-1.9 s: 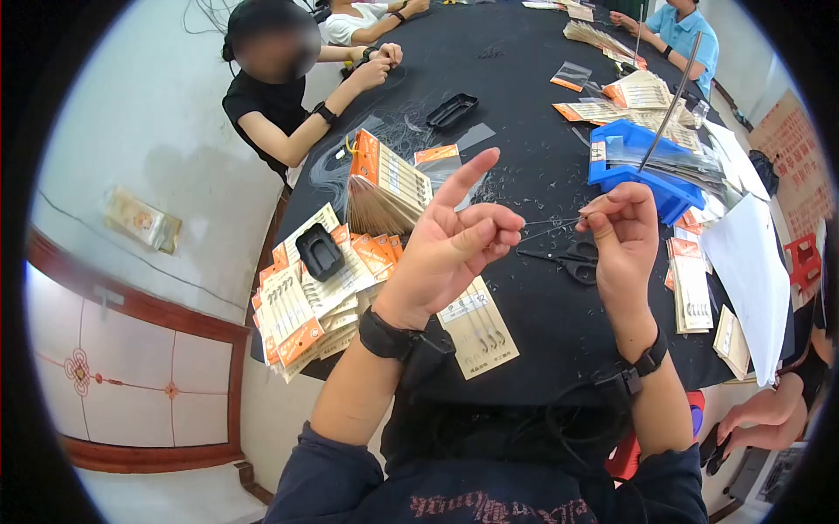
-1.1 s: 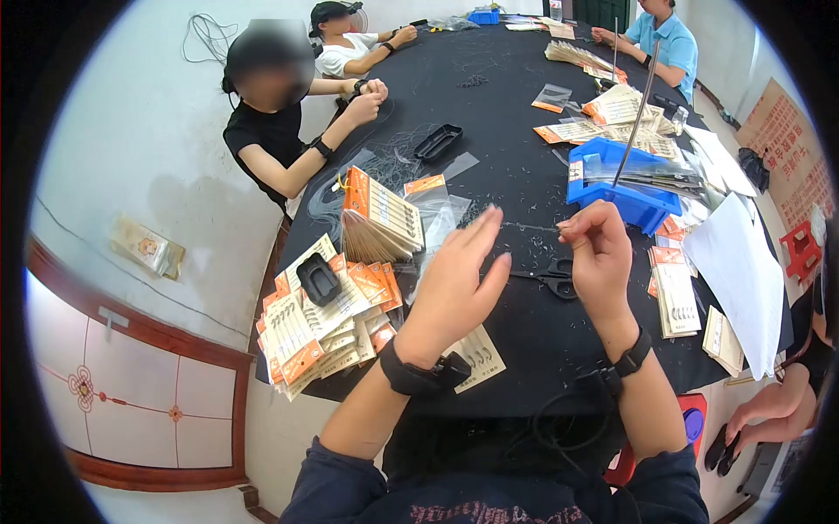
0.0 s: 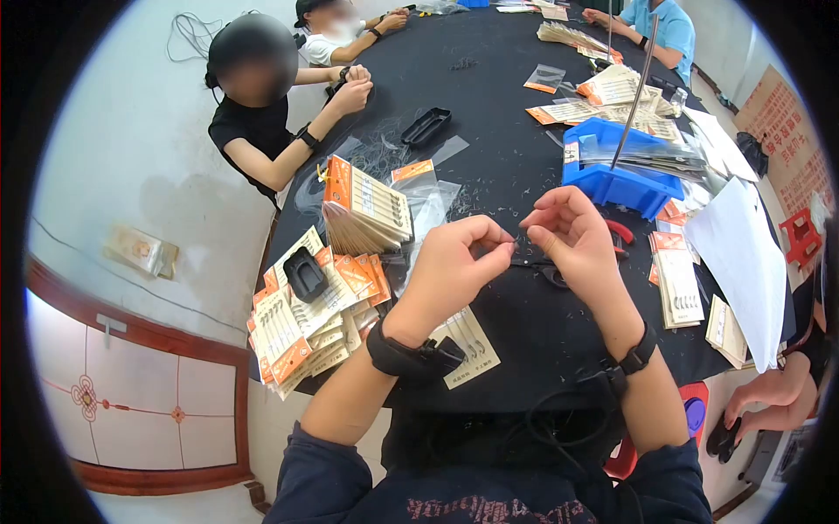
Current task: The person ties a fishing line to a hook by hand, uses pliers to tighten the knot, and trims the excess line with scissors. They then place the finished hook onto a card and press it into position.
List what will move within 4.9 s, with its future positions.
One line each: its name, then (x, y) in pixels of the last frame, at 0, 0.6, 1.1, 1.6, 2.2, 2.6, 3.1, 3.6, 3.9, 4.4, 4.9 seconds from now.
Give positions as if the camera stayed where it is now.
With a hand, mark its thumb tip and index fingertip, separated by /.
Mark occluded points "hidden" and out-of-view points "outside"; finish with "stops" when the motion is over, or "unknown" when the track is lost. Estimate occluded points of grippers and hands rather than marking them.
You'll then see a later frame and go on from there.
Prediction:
fishing hook with thin line: (518, 238) (516, 248) (519, 256) (515, 248) (513, 242) (517, 249) (515, 248) (513, 249) (514, 249) (519, 249) (524, 253)
left hand: (510, 251)/(506, 253) (511, 256)/(512, 262) (516, 261)/(519, 267) (511, 249)/(512, 255) (507, 245)/(510, 249) (512, 254)/(512, 257) (511, 253)/(512, 256) (510, 252)/(510, 257) (510, 250)/(513, 253) (513, 249)/(515, 258) (520, 256)/(521, 262)
right hand: (529, 232)/(540, 204) (523, 250)/(525, 220) (532, 247)/(535, 223) (526, 243)/(534, 221) (525, 242)/(529, 217) (519, 239)/(527, 208) (519, 241)/(528, 208) (516, 245)/(523, 212) (528, 239)/(528, 201) (529, 246)/(527, 210) (532, 246)/(539, 213)

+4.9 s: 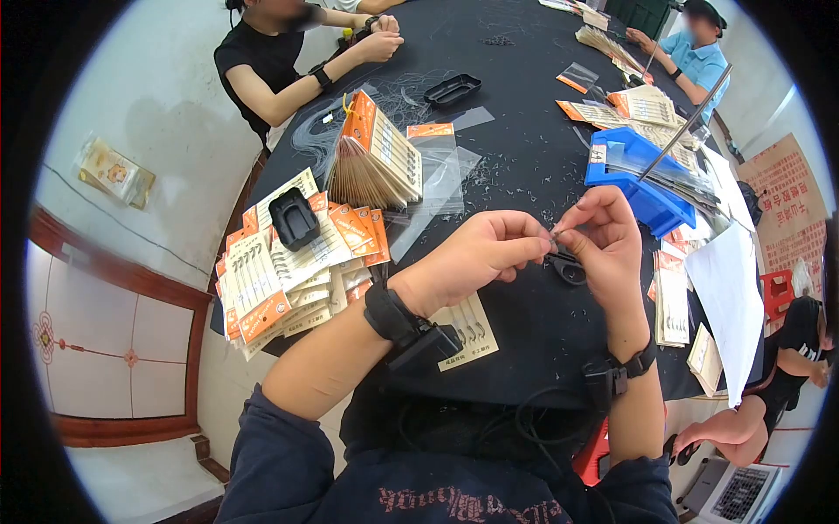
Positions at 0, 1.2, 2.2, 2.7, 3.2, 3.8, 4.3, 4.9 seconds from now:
fishing hook with thin line: (552, 241) (537, 244) (545, 237) (543, 238) (542, 234) stops
red-handled pliers: (632, 239) (632, 239) (632, 239) (632, 239) (615, 230) (601, 223) (605, 210) (578, 244)
left hand: (549, 243)/(547, 250) (538, 243)/(537, 248) (541, 243)/(542, 251) (541, 241)/(538, 250) (535, 230)/(533, 241) (535, 233)/(534, 242) (529, 233)/(527, 235) (531, 233)/(528, 236)
right hand: (560, 235)/(577, 204) (552, 244)/(546, 233) (552, 236)/(550, 234) (550, 233)/(546, 230) (565, 215)/(565, 205) (610, 243)/(619, 237) (631, 227)/(600, 241) (588, 280)/(584, 271)

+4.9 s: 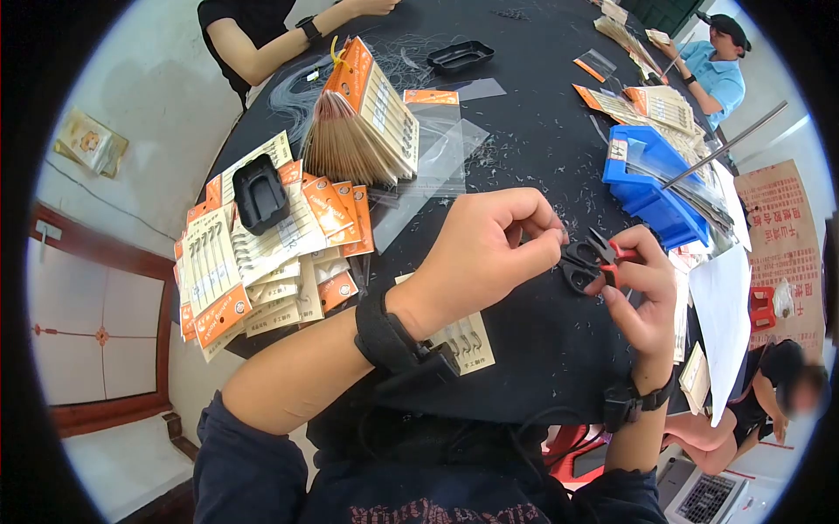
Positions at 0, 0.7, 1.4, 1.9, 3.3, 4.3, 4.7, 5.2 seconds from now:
fishing hook with thin line: (565, 237) (564, 239) (560, 234) (562, 242) (559, 214) (573, 230) (579, 247) (587, 264)
red-handled pliers: (608, 259) (592, 259) (587, 263) (589, 277) (637, 253) (621, 231) stops
left hand: (553, 238)/(549, 241) (556, 244)/(548, 245) (552, 242)/(542, 243) (555, 246)/(546, 248) (554, 218)/(559, 222) (564, 231)/(570, 243) (572, 247)/(577, 257) (577, 258)/(574, 268)
right hand: (607, 298)/(603, 286) (600, 299)/(598, 285) (604, 289)/(604, 303) (623, 278)/(628, 327) (659, 249)/(648, 304) (598, 260)/(612, 251) (555, 290)/(572, 271) (594, 275)/(602, 266)

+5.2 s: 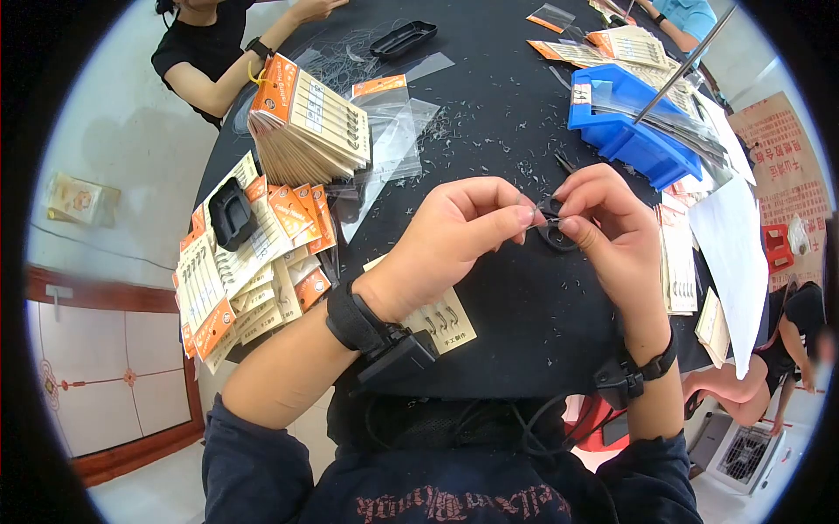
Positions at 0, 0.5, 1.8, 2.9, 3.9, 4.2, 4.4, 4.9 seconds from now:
fishing hook with thin line: (547, 215) (547, 235) (550, 217) (590, 216) (589, 197) (592, 195) (592, 196) (589, 201)
left hand: (530, 211)/(533, 222) (532, 237)/(529, 245) (522, 205)/(533, 207) (498, 220)/(503, 180) (475, 168)/(507, 117) (472, 156)/(503, 111) (465, 155)/(497, 107) (475, 183)/(501, 104)
right hand: (558, 226)/(566, 215) (562, 236)/(572, 222) (561, 225)/(572, 218) (604, 208)/(624, 204) (614, 201)/(628, 199) stops

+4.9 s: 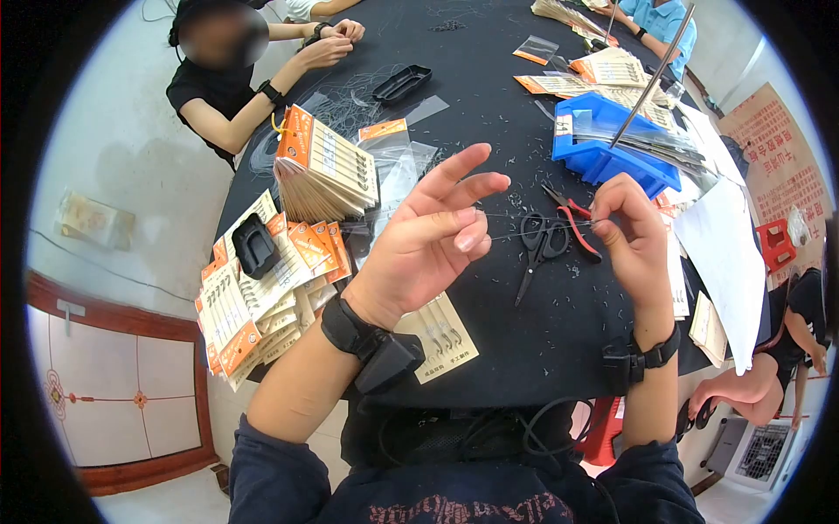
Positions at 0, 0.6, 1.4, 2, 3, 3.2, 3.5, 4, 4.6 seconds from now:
fishing hook with thin line: (564, 224) (566, 224) (536, 261) (533, 255) (536, 261) (535, 258) (537, 263) (533, 254) (523, 263)
left hand: (465, 217)/(484, 149) (506, 259)/(507, 232) (529, 257)/(534, 270) (528, 259)/(528, 268) (534, 264)/(532, 276) (533, 262)/(528, 275) (532, 265)/(529, 275) (527, 262)/(525, 271) (520, 265)/(518, 270)
right hand: (589, 225)/(602, 221) (583, 227)/(592, 221) (540, 257)/(550, 249) (538, 253)/(551, 241) (544, 260)/(553, 248) (540, 253)/(548, 242) (541, 258)/(545, 251) (542, 256)/(540, 240) (534, 262)/(539, 251)

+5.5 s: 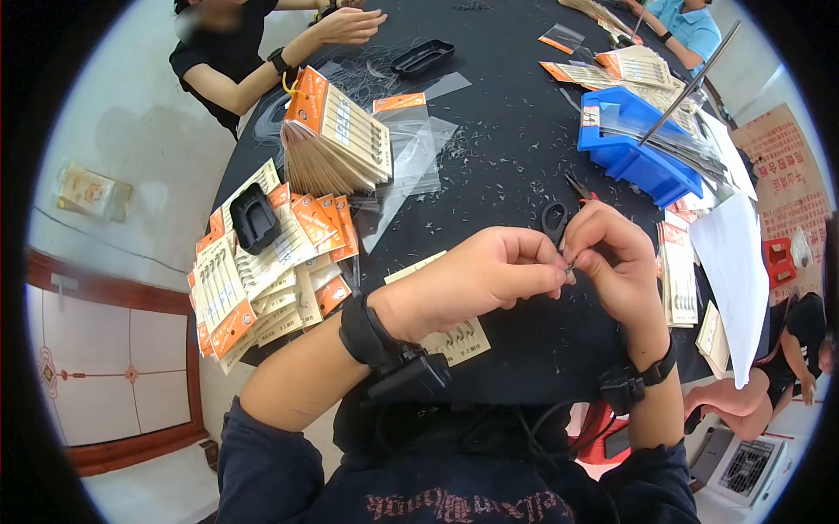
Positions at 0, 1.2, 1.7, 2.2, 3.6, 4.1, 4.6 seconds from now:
left hand: (563, 273)/(559, 279) (560, 255)/(555, 265) (562, 256)/(557, 267) (562, 261)/(555, 272) (567, 268)/(560, 275) (566, 273)/(559, 278) (563, 266)/(556, 271)
right hand: (568, 258)/(574, 255) (569, 249)/(581, 237) (570, 248)/(584, 238) (579, 252)/(585, 245) (571, 257)/(579, 245) (571, 256)/(578, 253) (573, 255)/(573, 236)

